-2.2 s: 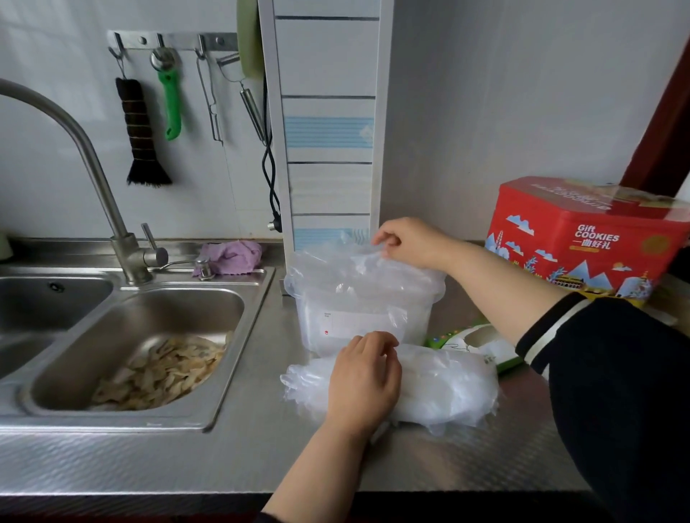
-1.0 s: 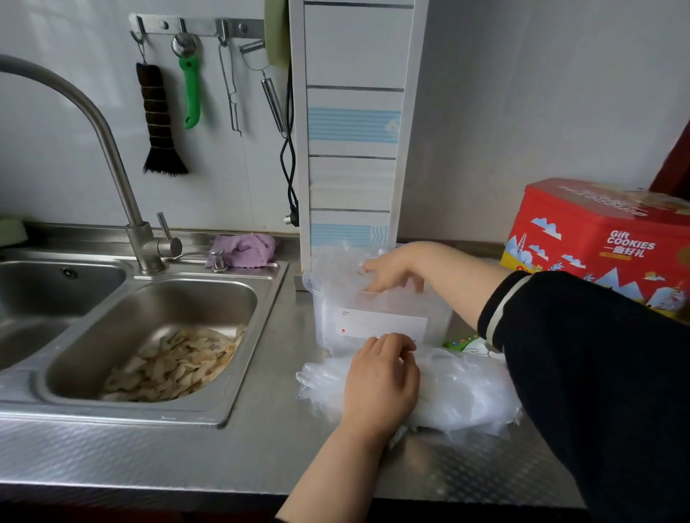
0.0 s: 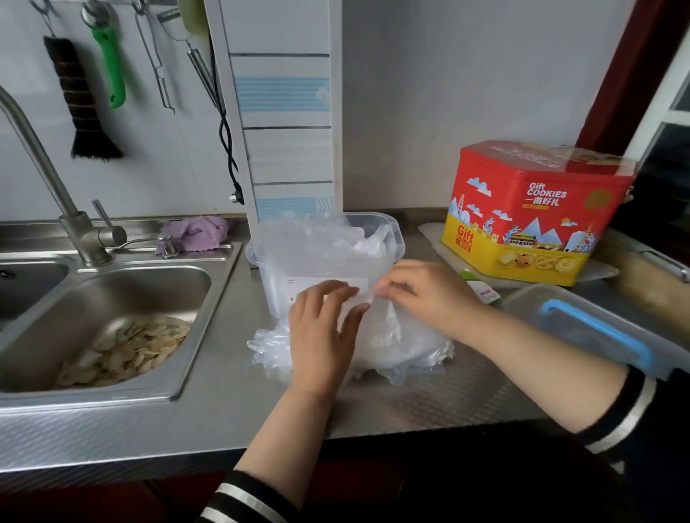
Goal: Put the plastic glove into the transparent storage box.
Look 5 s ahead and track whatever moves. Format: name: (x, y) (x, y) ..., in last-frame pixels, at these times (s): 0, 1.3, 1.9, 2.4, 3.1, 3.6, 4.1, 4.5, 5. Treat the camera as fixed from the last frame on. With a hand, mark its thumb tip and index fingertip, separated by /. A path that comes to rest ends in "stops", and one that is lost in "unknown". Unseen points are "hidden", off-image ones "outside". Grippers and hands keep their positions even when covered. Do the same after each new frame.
clear plastic glove: (383, 321) (309, 239) (321, 235) (321, 235) (321, 235) (321, 235) hidden hidden hidden
clear plastic glove: hidden hidden hidden hidden (389, 327) (390, 308) (377, 301) (370, 207) (340, 229)
left hand: (361, 301)/(351, 292) (357, 302)/(348, 292) (364, 325)/(365, 326) (356, 304)/(357, 305) (346, 300)/(347, 309) (353, 304)/(355, 304) (320, 271)/(331, 268) (330, 198)/(321, 178) (300, 216)/(314, 219)
right hand: (377, 292)/(373, 292) (340, 241)/(330, 232) (366, 309)/(370, 298) (375, 341)/(374, 328) (401, 268)/(402, 268) (388, 284)/(384, 288) (383, 267)/(395, 265) (378, 181)/(387, 152) (378, 220)/(365, 220)

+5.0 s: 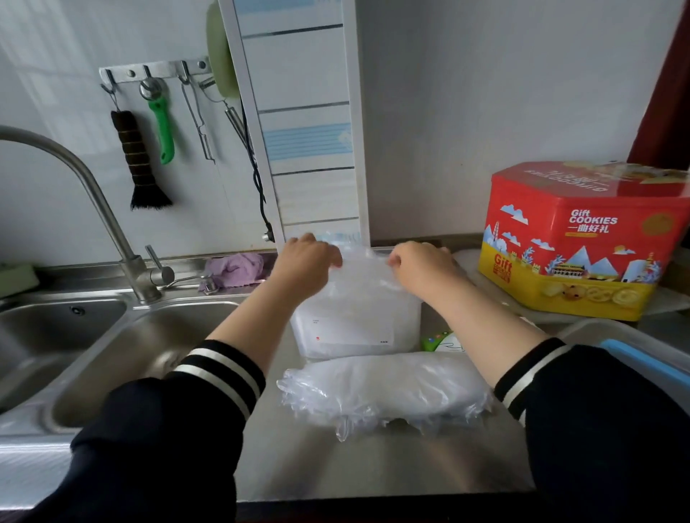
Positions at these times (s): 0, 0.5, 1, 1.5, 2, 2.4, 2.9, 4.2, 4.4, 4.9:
clear plastic glove: hidden hidden hidden (403, 373) (353, 278) (364, 210) (395, 243) (357, 275) (351, 275) (357, 283)
left hand: (325, 256)/(339, 257) (339, 273)/(323, 277) (406, 380)/(402, 359) (387, 336)/(388, 336) (328, 245)/(331, 267) (337, 178)/(329, 194) (376, 223)/(374, 227) (317, 263)/(313, 244) (297, 238)/(312, 232) (327, 263)/(332, 267)
right hand: (403, 257)/(389, 257) (402, 244)/(403, 232) (426, 392)/(421, 365) (420, 327)/(417, 323) (460, 292)/(462, 281) (485, 319)/(483, 301) (464, 299)/(461, 291) (408, 247)/(401, 238) (407, 243)/(383, 235) (388, 266)/(385, 266)

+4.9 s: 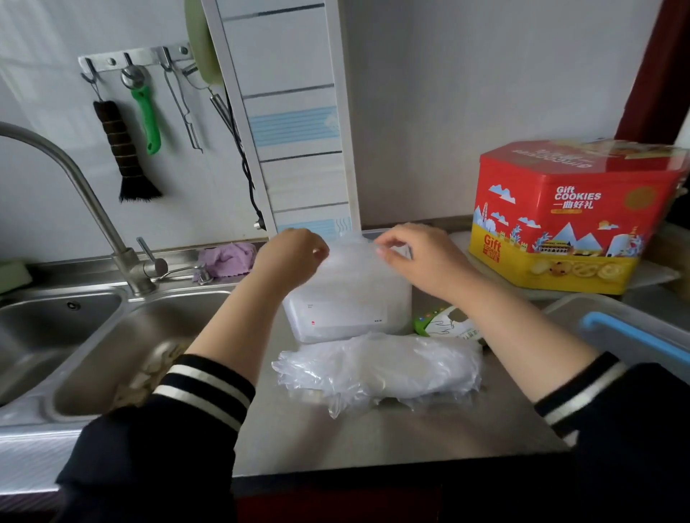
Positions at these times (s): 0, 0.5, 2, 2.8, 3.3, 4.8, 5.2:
clear plastic glove: hidden hidden (333, 287) (297, 299) (301, 280) (313, 336) (298, 274)
left hand: (318, 249)/(324, 253) (408, 375)/(400, 348) (312, 319)/(293, 304) (346, 308)/(316, 284) (299, 322)/(313, 321) (324, 325)/(316, 311) (287, 310)/(267, 294)
right hand: (377, 249)/(374, 250) (409, 369)/(415, 363) (370, 206)/(343, 206) (312, 254)/(295, 247) (330, 216)/(321, 206) (305, 335)/(288, 280) (329, 210)/(317, 198)

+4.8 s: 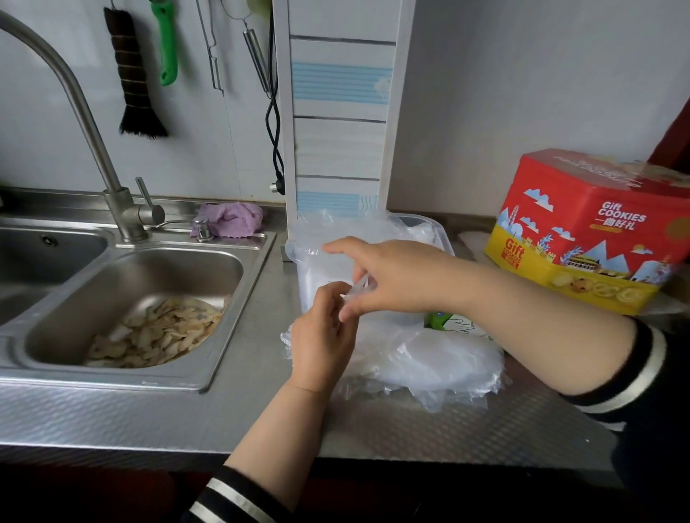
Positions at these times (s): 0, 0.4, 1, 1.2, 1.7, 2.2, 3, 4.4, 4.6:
clear plastic glove: (372, 318) (369, 245) (358, 242) (373, 239) (373, 239) (373, 239) (373, 239) hidden hidden
clear plastic glove: hidden hidden hidden hidden hidden hidden hidden (414, 255) (396, 240)
left hand: (355, 305)/(346, 289) (315, 283)/(296, 263) (325, 293)/(331, 275) (382, 313)/(378, 301) (403, 332)/(398, 332) (404, 273)/(382, 245) (340, 216)/(344, 219) (339, 222)/(342, 219) (308, 202)/(340, 215)
right hand: (336, 313)/(321, 251) (377, 182)/(365, 165) (403, 217)/(403, 195) (405, 224)/(412, 195) (427, 219)/(431, 213) (409, 211)/(404, 219) (419, 299)/(429, 306) (420, 204)/(419, 199) (418, 204)/(395, 210)

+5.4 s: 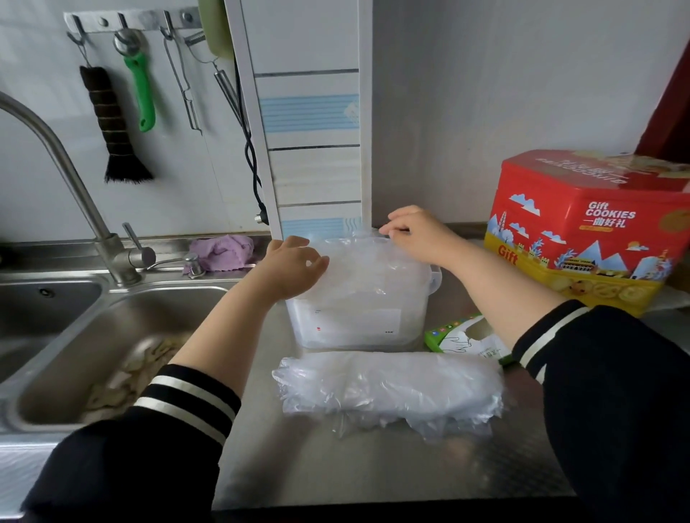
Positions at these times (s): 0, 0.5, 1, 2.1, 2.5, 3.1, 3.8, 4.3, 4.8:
clear plastic glove: hidden hidden hidden hidden (407, 375) (404, 346) (391, 327) (366, 284) (349, 265)
left hand: (325, 257)/(323, 263) (316, 256)/(314, 249) (336, 256)/(335, 258) (355, 315)/(359, 292) (401, 359)/(385, 336) (384, 309)/(379, 311) (371, 308)/(366, 317) (338, 319)/(337, 330) (342, 326)/(341, 335)
right hand: (394, 227)/(379, 231) (424, 234)/(414, 232) (368, 286)/(375, 291) (405, 371)/(411, 343) (416, 339)/(417, 343) (415, 322)/(419, 320) (399, 281)/(403, 282) (379, 205)/(379, 204) (376, 233)/(391, 204)

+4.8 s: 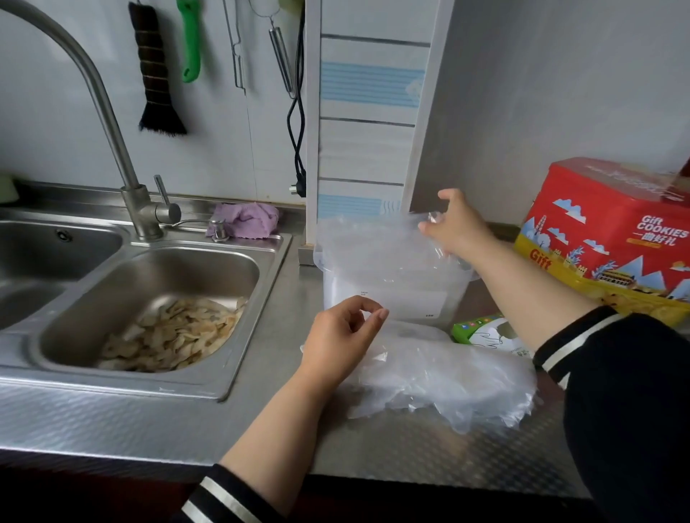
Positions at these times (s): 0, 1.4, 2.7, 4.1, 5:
clear plastic glove: (388, 250) (372, 242) hidden hidden hidden
clear plastic glove: hidden (424, 312) (408, 254) (408, 254) hidden
clear plastic glove: hidden hidden hidden (426, 315) (390, 253)
left hand: (382, 310)/(381, 319) (363, 297)/(359, 285) (416, 351)/(416, 351) (355, 317)/(380, 311) (425, 356)/(413, 335)
right hand: (421, 221)/(439, 193) (415, 255)/(419, 260) (480, 207)/(478, 200) (447, 258)/(441, 259) (408, 224)/(413, 220)

